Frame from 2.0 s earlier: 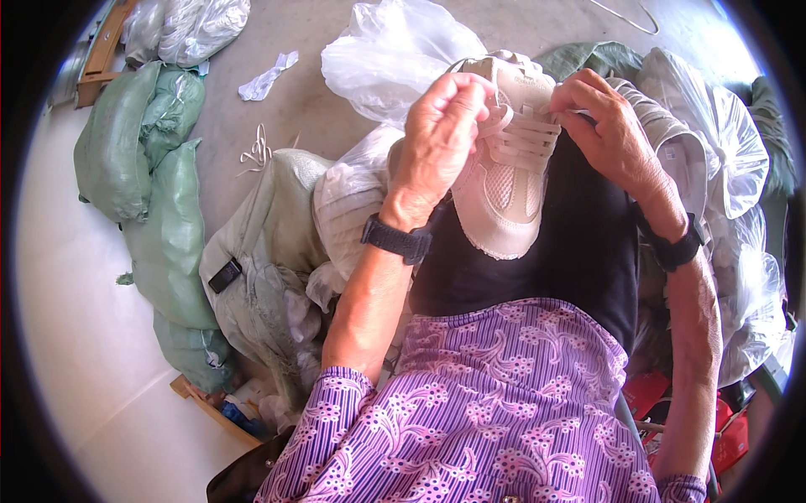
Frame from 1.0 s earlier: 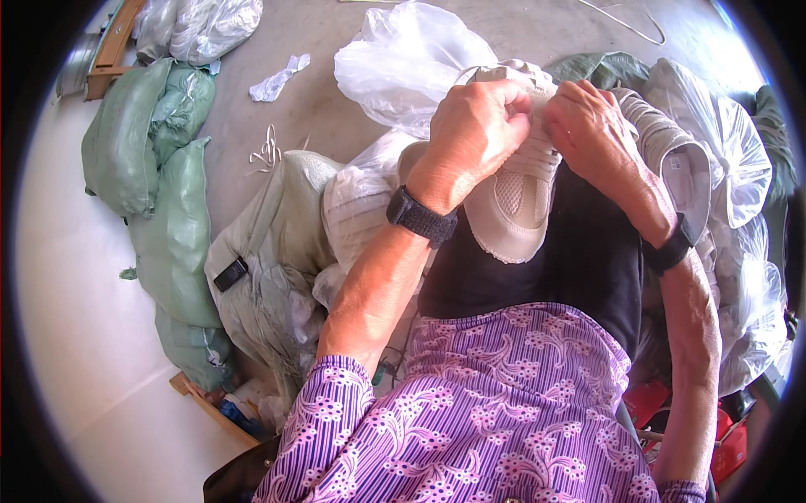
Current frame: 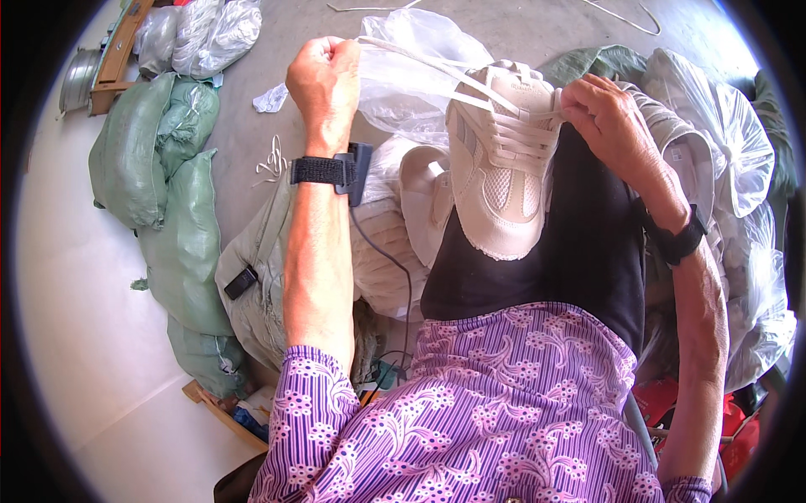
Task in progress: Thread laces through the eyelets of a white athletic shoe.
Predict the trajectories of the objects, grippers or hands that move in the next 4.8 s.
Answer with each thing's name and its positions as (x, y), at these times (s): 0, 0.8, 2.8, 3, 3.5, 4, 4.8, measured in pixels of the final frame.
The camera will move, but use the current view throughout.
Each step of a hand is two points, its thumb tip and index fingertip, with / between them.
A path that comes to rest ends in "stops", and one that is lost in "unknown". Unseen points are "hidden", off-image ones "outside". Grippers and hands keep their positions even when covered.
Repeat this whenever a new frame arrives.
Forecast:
white flat shoelace: (504, 116) (498, 119) (534, 131) (534, 132) (527, 132) (526, 131) (525, 122)
left hand: (354, 41)/(348, 45) (472, 73)/(496, 85) (511, 117)/(510, 108) (514, 120)/(512, 114) (507, 114)/(505, 108) (508, 116)/(509, 108) (493, 62)/(484, 49)
right hand: (571, 106)/(572, 101) (543, 113)/(534, 107) (557, 144)/(544, 125) (558, 141)/(548, 125) (548, 122)/(549, 121) (545, 120)/(548, 119) (605, 130)/(605, 108)

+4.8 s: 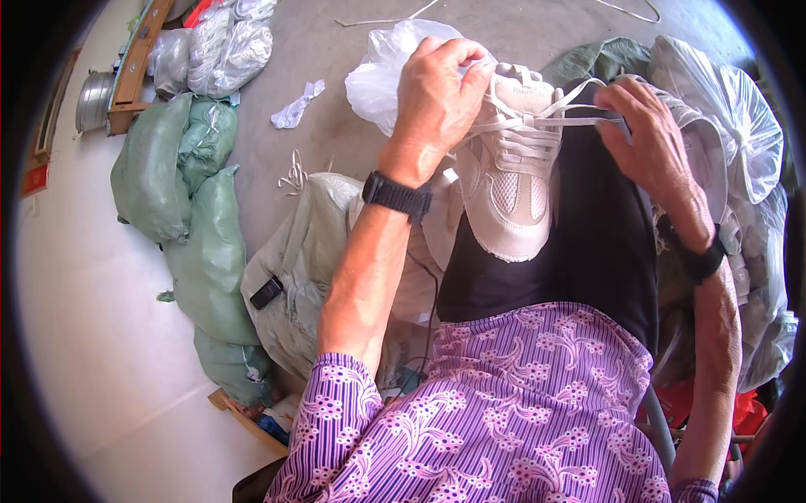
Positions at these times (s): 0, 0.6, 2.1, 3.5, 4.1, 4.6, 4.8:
white flat shoelace: (529, 124) (527, 125) (516, 127) (522, 140) stops
left hand: (492, 68)/(482, 56) (498, 85)/(499, 80) (295, 87)/(287, 84) (514, 115)/(517, 102) (499, 105)/(485, 112) (507, 103)/(494, 120) (497, 100)/(479, 126)
right hand: (609, 125)/(607, 103) (699, 146)/(702, 140) (587, 181)/(586, 170) (570, 170)/(545, 127) (570, 172)/(541, 134) stops

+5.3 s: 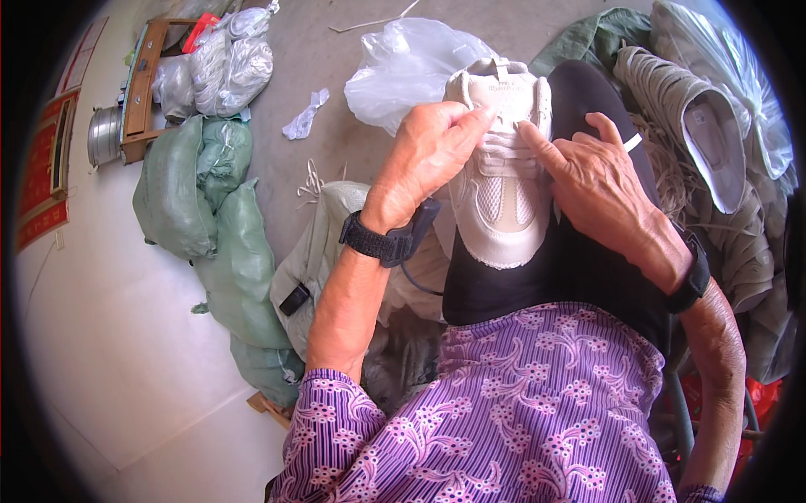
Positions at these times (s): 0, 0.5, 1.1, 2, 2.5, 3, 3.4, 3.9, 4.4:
white flat shoelace: (504, 138) (503, 136) (510, 140) (507, 138) (512, 128) (511, 122) (503, 124) (508, 121) (523, 114)
left hand: (492, 113)/(478, 142) (479, 91)/(458, 100) (490, 124)/(499, 103) (480, 104)/(465, 116) (400, 124)/(401, 157) (183, 214)/(199, 227) (171, 279)/(174, 273) (212, 259)/(225, 256) (334, 209)/(344, 203)
right hand: (562, 162)/(530, 123) (566, 165)/(533, 127) (566, 164)/(534, 123) (572, 165)/(544, 133) (669, 151)/(672, 152) (746, 214)/(744, 216) (781, 216)/(777, 209) (595, 103)/(595, 93) (580, 112)/(581, 115)

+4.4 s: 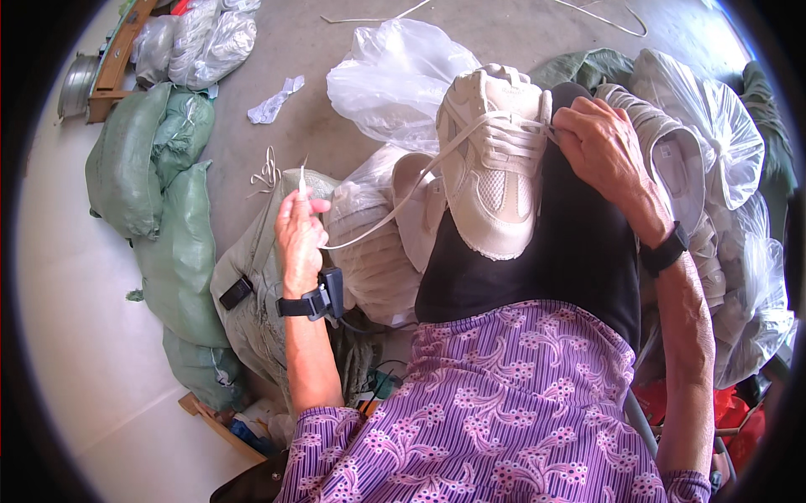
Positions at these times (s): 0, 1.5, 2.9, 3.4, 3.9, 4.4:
white flat shoelace: (506, 126) (505, 131) (507, 120) (507, 121) (544, 131) (537, 136)
left hand: (299, 192)/(309, 189) (477, 103)/(466, 108) (318, 77)/(337, 54) (409, 91)/(434, 86) (538, 116)/(533, 130) (536, 122)/(533, 134)
right hand: (570, 128)/(569, 132) (557, 130)/(558, 129) (532, 97)/(523, 78) (649, 105)/(651, 104) (626, 126)/(628, 119) (557, 136)/(554, 129)

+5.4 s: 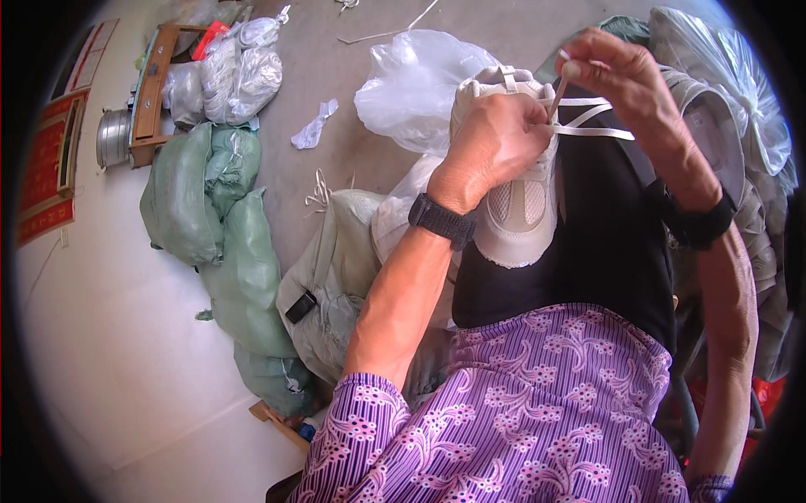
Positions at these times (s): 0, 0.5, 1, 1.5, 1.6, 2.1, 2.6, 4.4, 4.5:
white flat shoelace: (563, 127) (568, 118) (574, 119) (527, 125) (538, 125) (543, 118) (520, 121) (505, 122) (504, 122)
left hand: (542, 127)/(538, 123) (556, 125)/(552, 134) (562, 111)/(556, 120) (531, 72)/(526, 78) (555, 93)/(548, 94) (529, 74)/(526, 84) (419, 86)/(437, 91) (260, 194)/(268, 182) (260, 195)/(267, 182)
right hand: (563, 73)/(558, 72) (631, 56)/(625, 73) unknown

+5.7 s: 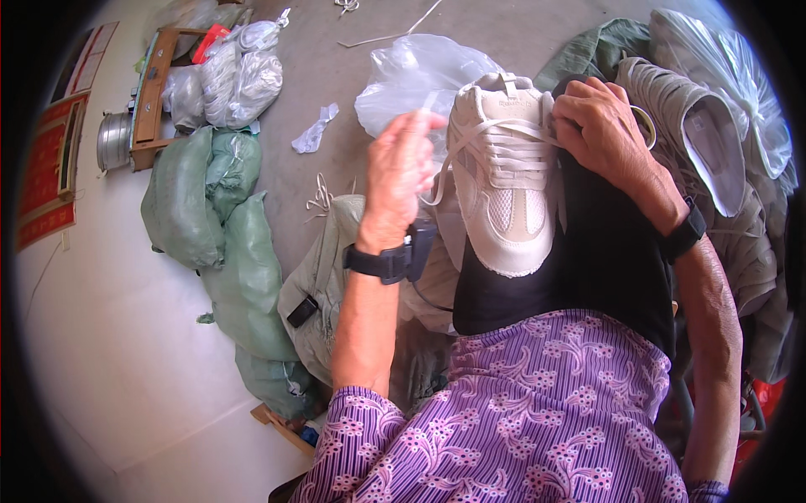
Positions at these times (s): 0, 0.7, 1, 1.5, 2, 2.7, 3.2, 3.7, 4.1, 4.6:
white flat shoelace: (506, 131) (508, 130) (506, 131) (515, 135) (516, 134) (519, 147) (524, 151) (515, 140) (528, 129) (531, 127)
left hand: (414, 114)/(434, 122) (468, 127)/(472, 140) (466, 124)/(468, 139) (476, 111)/(471, 131) (477, 108)/(472, 128) (468, 111)/(474, 133) (471, 112)/(476, 134) (453, 111)/(466, 120) (438, 96)/(456, 85) (448, 98)/(455, 84)
right hand: (568, 120)/(566, 120) (566, 121)/(567, 120) (566, 121)/(568, 120) (567, 118)/(568, 118) (568, 117)/(567, 117) (509, 95)/(497, 92) (499, 110)/(484, 102) (535, 101)/(533, 99) (654, 117)/(653, 114) (673, 127)/(673, 124)

